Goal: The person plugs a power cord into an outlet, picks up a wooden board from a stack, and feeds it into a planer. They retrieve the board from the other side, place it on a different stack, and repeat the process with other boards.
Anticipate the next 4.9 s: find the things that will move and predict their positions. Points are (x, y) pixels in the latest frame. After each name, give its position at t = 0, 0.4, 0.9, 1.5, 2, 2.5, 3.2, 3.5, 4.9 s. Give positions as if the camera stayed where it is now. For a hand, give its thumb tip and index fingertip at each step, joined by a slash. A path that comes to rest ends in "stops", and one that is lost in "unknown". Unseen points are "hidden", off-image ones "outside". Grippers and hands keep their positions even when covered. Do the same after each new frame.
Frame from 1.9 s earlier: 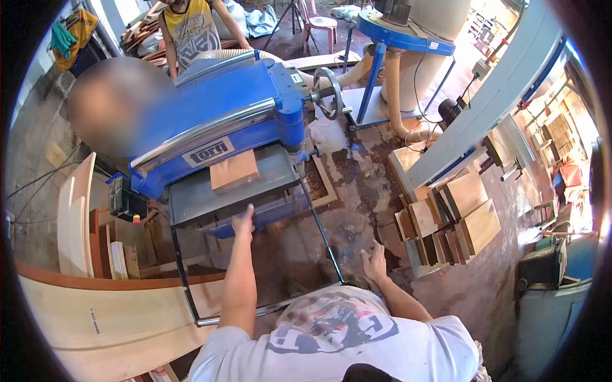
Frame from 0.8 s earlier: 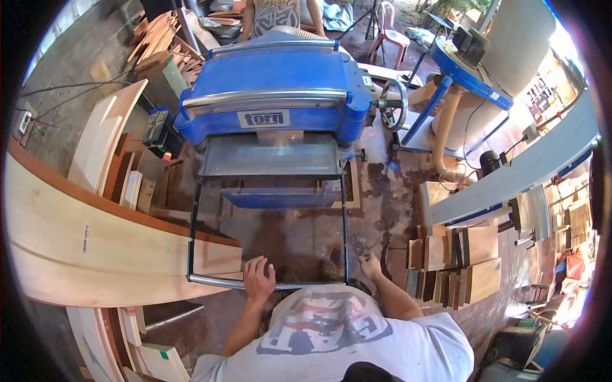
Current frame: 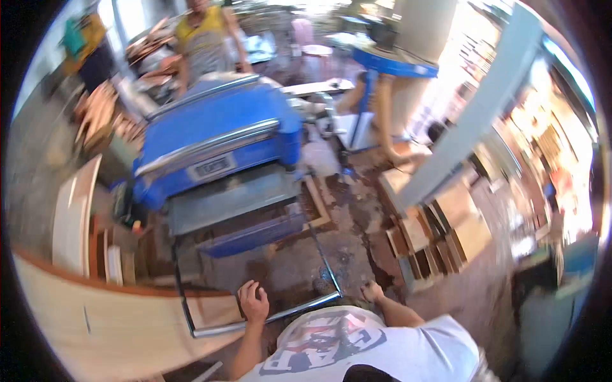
wooden board with a central knot: (234, 181) (234, 181) (234, 181) (234, 181) (234, 181) (234, 181) (234, 181) (234, 181) (227, 93)
left hand: (260, 290)/(256, 285) (270, 292)/(267, 285) (338, 280)/(333, 268) (345, 282)/(331, 277) (334, 278)/(332, 280) (333, 272)/(329, 280) (334, 272)/(327, 278) (333, 272)/(327, 278) (236, 91)/(232, 107)
right hand: (360, 286)/(365, 283) (374, 291)/(378, 290) (407, 302)/(407, 301) (371, 171)/(371, 156) (331, 146)/(329, 133) (336, 140)/(334, 133) (338, 138)/(335, 134) (338, 138)/(335, 134) (380, 147)/(376, 139)

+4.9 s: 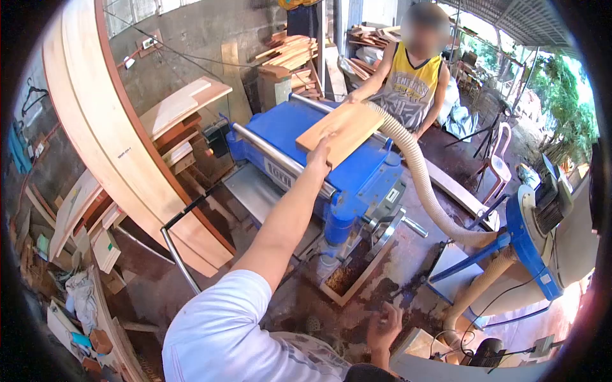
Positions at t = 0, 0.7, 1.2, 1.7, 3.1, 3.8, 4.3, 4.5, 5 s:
wooden board with a central knot: (342, 131) (320, 128) (207, 224) (246, 217) (277, 204) (277, 204) hidden hidden hidden
yellowish board with a dark end knot: outside outside outside outside outside outside outside outside (267, 326)
left hand: (327, 135)/(324, 146) (311, 134)/(308, 138) (203, 258)/(204, 254) (242, 242)/(243, 239) (255, 296)/(257, 286) outside outside outside (217, 321)/(236, 313)
right hand: (379, 314)/(386, 305) (367, 313)/(370, 308) (308, 300)/(309, 292) (283, 342)/(289, 337) outside outside outside outside (242, 352)/(257, 346)

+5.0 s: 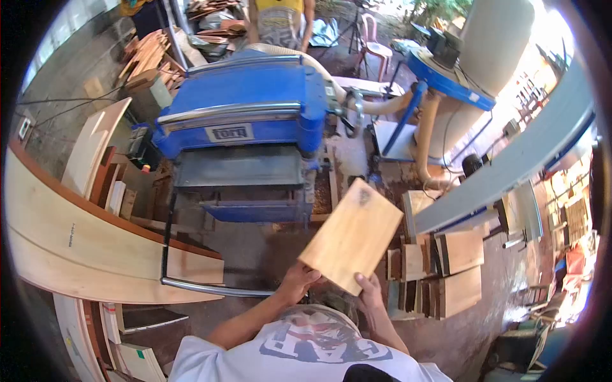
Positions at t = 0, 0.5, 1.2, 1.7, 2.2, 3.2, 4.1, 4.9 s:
yellowish board with a dark end knot: (351, 235) (228, 195) (225, 170) (226, 164) (230, 154) (230, 154) hidden hidden
light orange wooden board: (462, 291) (462, 291) (462, 291) (462, 291) (462, 291) (460, 288) (449, 301) (261, 203)
left hand: (320, 270)/(319, 253) (222, 225)/(223, 219) (209, 176)/(214, 182) (211, 166)/(208, 190) (233, 217)/(217, 220) (332, 278)/(326, 261) (325, 281)/(316, 264) (246, 240)/(251, 234)
right hand: (358, 276)/(355, 265) (267, 241)/(279, 224) (297, 261)/(316, 243) (297, 260)/(315, 243) (296, 257)/(317, 244) (453, 304)/(447, 305) (447, 321)/(440, 316) (273, 234)/(276, 231)

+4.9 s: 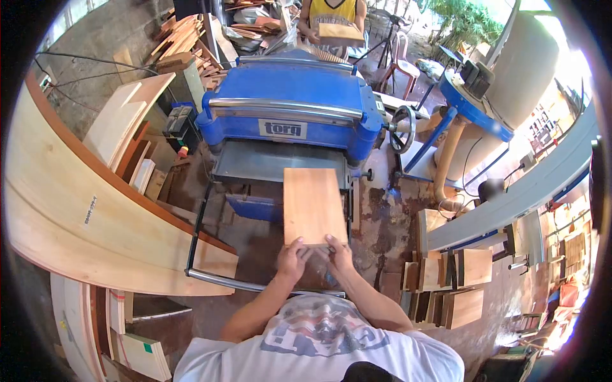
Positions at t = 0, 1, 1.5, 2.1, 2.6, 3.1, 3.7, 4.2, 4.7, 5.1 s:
light orange wooden board: (314, 205) (286, 164) (288, 160) (293, 150) (293, 150) (293, 150) hidden hidden hidden hidden
pinkish wooden board: (466, 308) (466, 308) (466, 308) (466, 308) (466, 308) (468, 306) (463, 303) (342, 226) (259, 185) (262, 167)
left hand: (300, 240)/(302, 236) (270, 178)/(272, 182) (278, 163)/(273, 178) (313, 254)/(297, 239) (334, 274)/(328, 259) (367, 295)/(360, 282) (417, 297)/(408, 281) (314, 266)/(318, 255) (242, 211)/(245, 207) (239, 174)/(244, 175)
right hand: (330, 237)/(329, 234) (316, 186)/(324, 168) (352, 269)/(366, 252) (399, 292)/(412, 293) (458, 325)/(449, 327) (460, 317)/(453, 318) (448, 326)/(444, 321) (360, 269)/(351, 260) (326, 264)/(339, 248) (332, 275)/(355, 259)

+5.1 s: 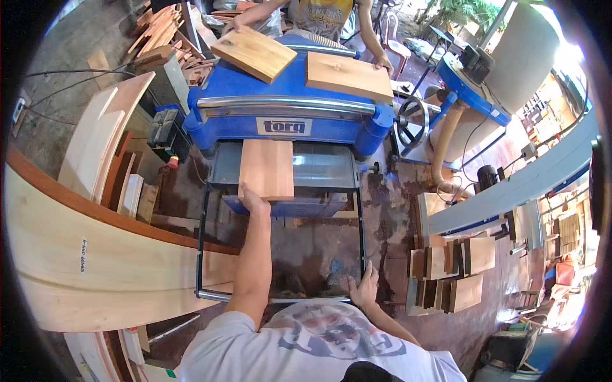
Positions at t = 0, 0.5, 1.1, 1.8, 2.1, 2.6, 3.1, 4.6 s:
pinkish wooden board: (267, 169) (270, 164) (273, 150) stops
tan wooden board: (481, 255) (481, 255) (481, 255) (481, 253) (480, 253) (480, 257) (399, 231) (312, 155)
left hand: (242, 181)/(247, 180) (240, 172)/(245, 187) (268, 192)/(252, 201) (386, 264)/(382, 246) (420, 274)/(419, 259) (427, 272)/(424, 260) (389, 273)/(383, 263) (334, 217)/(316, 212)
right hand: (350, 279)/(373, 262) (354, 277)/(371, 263) (357, 276)/(374, 263) (471, 270)/(464, 273) (475, 264)/(469, 269) (475, 277)/(469, 278) (415, 274)/(405, 268) (411, 275)/(412, 272)

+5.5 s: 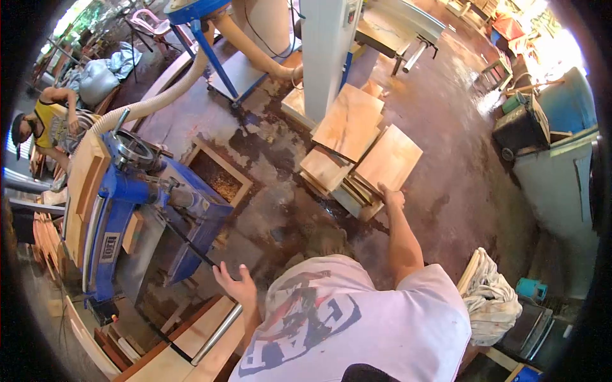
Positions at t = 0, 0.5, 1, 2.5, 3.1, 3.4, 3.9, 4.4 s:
pinkish wooden board: (389, 160) (391, 162) (390, 161) (142, 282) (130, 267) (124, 262) stops
pale streaked wooden board: (349, 121) (349, 121) (349, 121) (349, 121) (349, 121) (349, 121) (347, 121) (320, 135)
left hand: (241, 268)/(222, 262) (251, 244)/(235, 236) (289, 221)/(276, 206) (154, 302)/(153, 297) (125, 287)/(139, 287) (161, 298)/(167, 303) (211, 288)/(195, 292) (224, 257)/(202, 252)
right hand: (382, 188)/(392, 194) (388, 184)/(388, 189) (388, 190)/(391, 185) (200, 298)/(199, 284) (262, 276)/(275, 256) (313, 226)/(328, 221) (346, 149)/(349, 158) (329, 172)/(340, 169)

